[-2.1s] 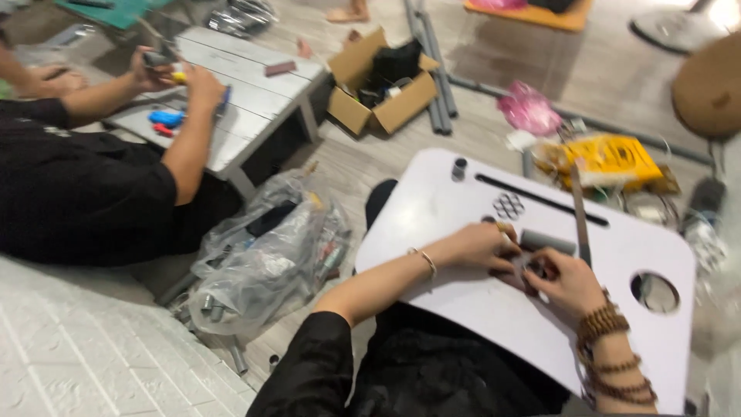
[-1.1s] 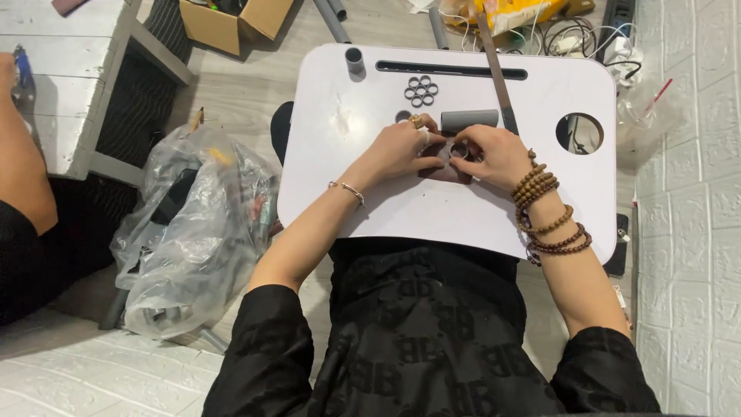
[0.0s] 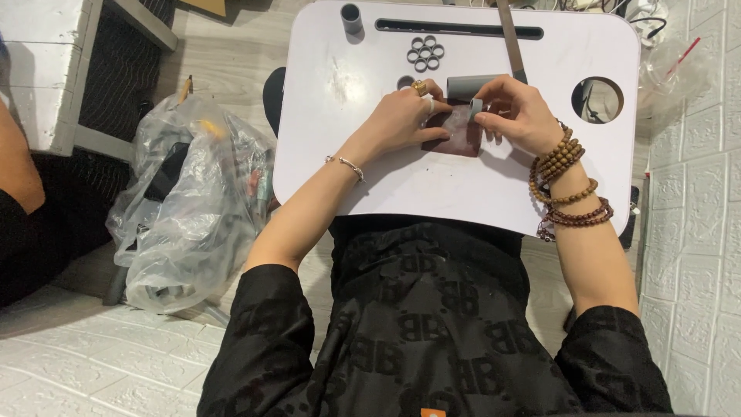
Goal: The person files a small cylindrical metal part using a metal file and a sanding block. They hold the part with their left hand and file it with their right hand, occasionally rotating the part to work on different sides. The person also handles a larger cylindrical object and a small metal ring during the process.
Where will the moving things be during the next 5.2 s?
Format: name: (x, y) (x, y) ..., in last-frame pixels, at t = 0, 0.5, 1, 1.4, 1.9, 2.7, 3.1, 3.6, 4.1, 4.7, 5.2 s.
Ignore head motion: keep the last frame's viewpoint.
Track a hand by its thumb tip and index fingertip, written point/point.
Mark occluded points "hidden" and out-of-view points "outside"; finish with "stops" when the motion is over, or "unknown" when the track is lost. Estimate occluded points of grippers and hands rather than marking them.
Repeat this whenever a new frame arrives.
small gray pipe ring: (476, 110) (471, 114) (467, 127) (464, 134) (462, 137) (472, 133) (471, 131) (465, 135) stops
right hand: (478, 118)/(479, 97) (469, 130)/(475, 104) (464, 139)/(466, 113) (463, 147)/(466, 123) (463, 153)/(467, 127) (472, 146)/(475, 126) (467, 144)/(472, 124) stops

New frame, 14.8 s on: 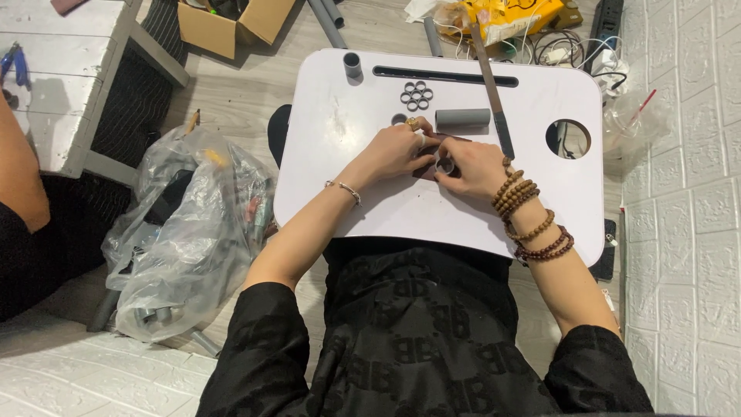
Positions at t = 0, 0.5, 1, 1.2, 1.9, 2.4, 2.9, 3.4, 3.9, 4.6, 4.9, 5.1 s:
small gray pipe ring: (445, 166) (446, 168) (448, 157) (450, 151) (452, 152) (452, 158) (453, 160) stops
left hand: (430, 161)/(437, 143) (430, 160)/(437, 143) (431, 158)/(435, 140) (431, 158)/(435, 139) (430, 159)/(436, 137) (431, 160)/(438, 139) (432, 160)/(438, 140) (436, 135)/(438, 124) (469, 135)/(481, 106) (540, 218)/(556, 141) (528, 213)/(568, 182) (535, 193)/(580, 184)
right hand: (438, 176)/(446, 157) (442, 175)/(448, 156) (444, 166)/(452, 147) (445, 160)/(453, 141) (447, 161)/(454, 141) (448, 168)/(456, 149) (447, 168)/(455, 150) (446, 171)/(455, 143) (478, 126)/(462, 115) (585, 130)/(507, 81) (623, 138)/(536, 89) (630, 156)/(518, 100)

